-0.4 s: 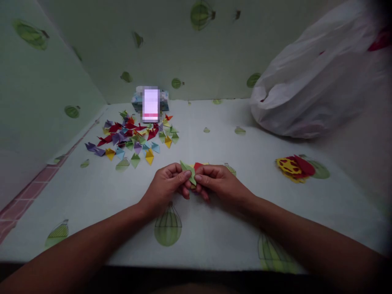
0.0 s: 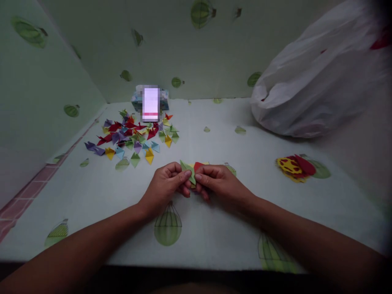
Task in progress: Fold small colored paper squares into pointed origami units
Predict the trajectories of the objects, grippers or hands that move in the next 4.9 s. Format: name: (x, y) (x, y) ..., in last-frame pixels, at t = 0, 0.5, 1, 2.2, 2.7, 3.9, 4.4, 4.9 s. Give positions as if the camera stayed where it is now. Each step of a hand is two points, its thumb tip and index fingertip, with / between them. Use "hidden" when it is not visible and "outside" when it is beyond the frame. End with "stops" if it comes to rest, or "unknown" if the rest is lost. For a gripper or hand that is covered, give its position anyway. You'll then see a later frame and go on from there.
light green folded origami paper: (189, 172) (191, 171) (191, 171) (190, 171) (191, 171) (193, 177) (193, 180) (193, 183)
left hand: (194, 172)/(184, 179) (195, 176)/(193, 181) (194, 177)/(192, 182) (195, 179)/(191, 183) (196, 179)/(192, 183) (198, 180)/(194, 187) (198, 176)/(196, 185) (199, 177)/(193, 187)
right hand: (193, 176)/(200, 187) (194, 175)/(199, 185) (194, 175)/(198, 185) (193, 179)/(199, 187) (193, 180)/(200, 188) (194, 173)/(201, 179) stops

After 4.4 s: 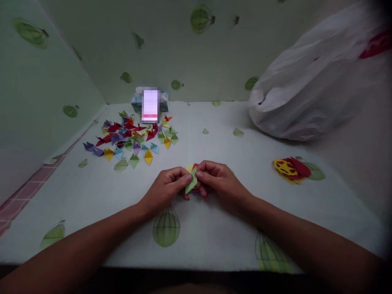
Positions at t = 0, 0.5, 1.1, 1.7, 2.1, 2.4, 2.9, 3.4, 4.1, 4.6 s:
light green folded origami paper: (192, 181) (192, 183) (192, 190) (192, 173) (191, 172) (191, 174) (193, 181) (194, 176) (194, 181) (192, 178)
left hand: (197, 177)/(195, 186) (197, 178)/(191, 188) (199, 184)/(193, 191) (193, 174)/(189, 177) (193, 175)/(191, 177) (191, 174)/(188, 181) (193, 175)/(190, 182) (190, 176)/(188, 174) (188, 178)/(191, 179) (191, 175)/(188, 171)
right hand: (193, 173)/(199, 179) (193, 175)/(200, 180) (192, 175)/(201, 185) (196, 170)/(202, 178) (193, 173)/(201, 181) (191, 175)/(199, 184) (192, 174)/(201, 185) (197, 178)/(198, 178) (203, 180)/(198, 186) (196, 174)/(196, 179)

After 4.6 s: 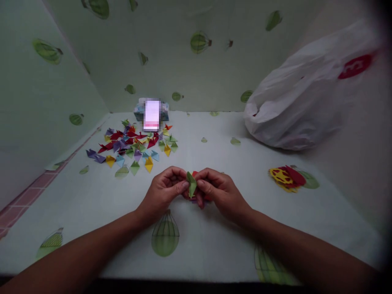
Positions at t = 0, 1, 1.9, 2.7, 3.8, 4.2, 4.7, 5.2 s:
left hand: (191, 183)/(187, 179) (192, 183)/(187, 182) (191, 184)/(188, 183) (190, 183)/(186, 182) (190, 183)/(188, 181) (188, 184)/(190, 186) (186, 185)/(190, 187) (188, 185)/(185, 181)
right hand: (195, 181)/(195, 186) (197, 187)/(198, 193) (194, 184)/(189, 182) (194, 184)/(197, 181) (196, 181)/(198, 181) (196, 184)/(196, 183) (197, 185)/(195, 187) (194, 185)/(197, 190)

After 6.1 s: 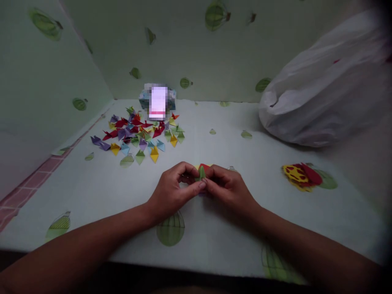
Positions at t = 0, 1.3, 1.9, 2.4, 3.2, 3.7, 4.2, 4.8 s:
left hand: (204, 183)/(199, 178) (197, 174)/(194, 166) (194, 172)/(193, 174) (195, 174)/(192, 176) (194, 175)/(194, 171) (195, 174)/(195, 176) (197, 175)/(197, 178) (197, 176)/(198, 179)
right hand: (201, 180)/(207, 188) (208, 172)/(209, 174) (207, 172)/(208, 175) (205, 175)/(207, 179) (204, 176)/(204, 179) (205, 176)/(205, 179) (203, 178)/(204, 182) (203, 178)/(204, 184)

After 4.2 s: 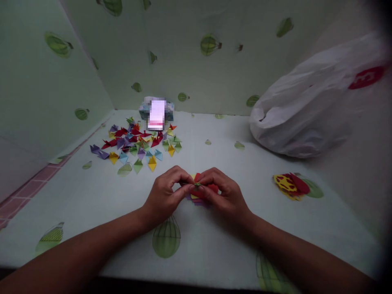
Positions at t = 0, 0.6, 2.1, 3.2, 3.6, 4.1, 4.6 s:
right hand: (199, 187)/(200, 191) (198, 188)/(199, 193) (201, 185)/(203, 192) (202, 183)/(202, 182) (202, 183)/(202, 183) (200, 186)/(201, 189) (202, 182)/(202, 185)

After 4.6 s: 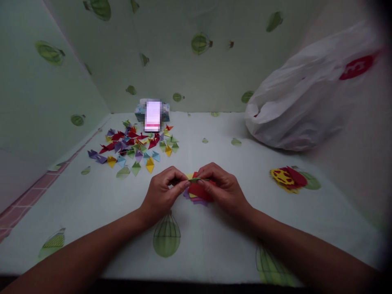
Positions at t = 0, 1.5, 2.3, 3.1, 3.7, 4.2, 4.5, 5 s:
light green folded origami paper: (194, 180) (196, 184) (192, 183) (192, 183) (199, 191) (197, 194) stops
left hand: (189, 182)/(186, 186) (196, 186)/(192, 188) (194, 186)/(189, 186) (193, 186)/(191, 185) (199, 192)/(200, 194) (199, 189)/(200, 197) (199, 190)/(200, 197) (198, 190)/(197, 196)

